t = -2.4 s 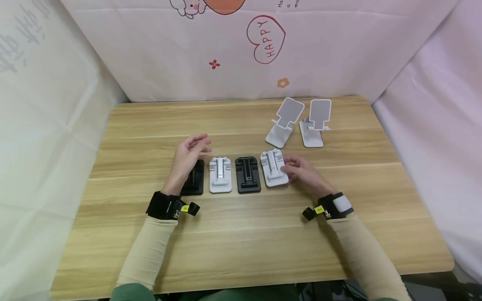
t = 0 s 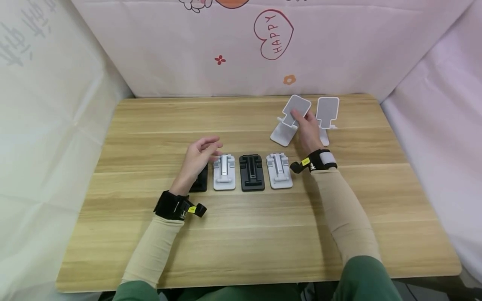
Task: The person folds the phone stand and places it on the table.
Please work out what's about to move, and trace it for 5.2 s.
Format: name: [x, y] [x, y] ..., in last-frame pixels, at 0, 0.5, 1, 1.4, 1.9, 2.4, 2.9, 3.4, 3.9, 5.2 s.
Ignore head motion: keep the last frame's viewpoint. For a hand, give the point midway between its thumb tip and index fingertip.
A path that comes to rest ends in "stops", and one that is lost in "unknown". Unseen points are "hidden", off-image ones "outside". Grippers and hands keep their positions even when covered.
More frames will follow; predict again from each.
white folding phone stand: [290, 120] [290, 120] [280, 113] [260, 125] [248, 139] [251, 141] [249, 141] [250, 142] [250, 145] [251, 149]
left hand: [223, 141] [228, 144] [232, 142] [234, 136] [242, 143] [246, 147] [245, 147] [247, 150] stops
right hand: [299, 106] [300, 102] [290, 96] [268, 107] [252, 122] [255, 123] [256, 131] stops

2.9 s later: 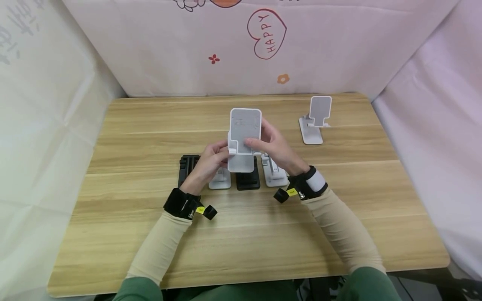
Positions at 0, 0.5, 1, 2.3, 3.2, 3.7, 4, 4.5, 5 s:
white folding phone stand: [244, 140] [245, 141] [245, 144] [246, 148] [246, 149] [244, 152] [244, 152] [246, 154] [245, 156]
right hand: [250, 129] [251, 131] [250, 132] [254, 130] [254, 130] [255, 128] [258, 129] [258, 133] [257, 140]

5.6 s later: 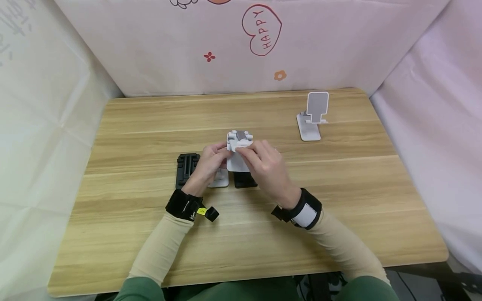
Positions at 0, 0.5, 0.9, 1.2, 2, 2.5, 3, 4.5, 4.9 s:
white folding phone stand: [240, 150] [239, 150] [239, 149] [237, 149] [234, 145] [236, 146] [237, 147] [273, 155] [294, 158]
left hand: [237, 147] [235, 146] [235, 146] [234, 145] [229, 140] [229, 140] [234, 142] [227, 141] [224, 141]
right hand: [245, 151] [240, 161] [239, 164] [239, 162] [252, 139] [251, 142] [250, 144] [288, 152] [306, 156]

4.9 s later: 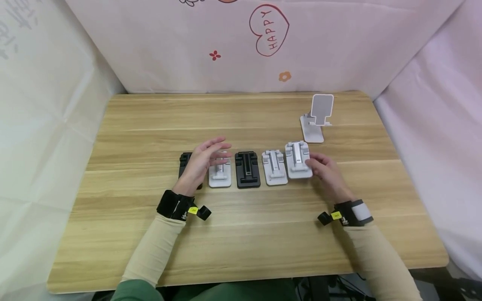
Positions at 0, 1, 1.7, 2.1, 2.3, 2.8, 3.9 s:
left hand: [228, 141] [229, 142] [229, 143] [229, 144] [230, 144] [229, 145] [237, 146]
right hand: [310, 158] [312, 163] [324, 148] [340, 113] [338, 104] [327, 100] [336, 92]

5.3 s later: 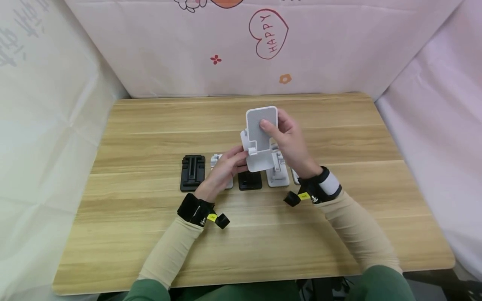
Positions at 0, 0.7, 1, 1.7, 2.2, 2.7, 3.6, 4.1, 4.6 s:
white folding phone stand: [260, 139] [252, 147] [251, 149] [252, 151] [253, 153] [253, 155] [253, 158] stops
left hand: [254, 149] [248, 152] [247, 155] stops
right hand: [266, 118] [259, 125] [258, 130] [257, 141] [258, 140] [257, 141] [258, 140] [261, 136] [261, 137]

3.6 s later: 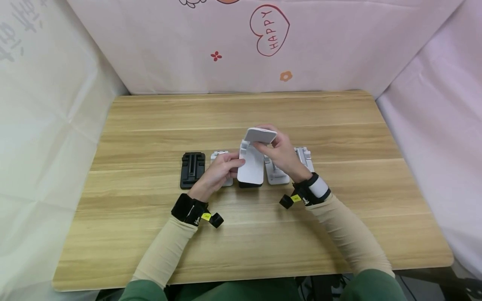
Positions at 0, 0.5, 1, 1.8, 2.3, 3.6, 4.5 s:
white folding phone stand: [253, 156] [253, 156] [250, 156] [243, 154] stops
left hand: [252, 158] [252, 158] [249, 156] [241, 151] stops
right hand: [258, 137] [261, 134] [262, 135] [250, 158] [249, 167] [261, 149] [257, 149]

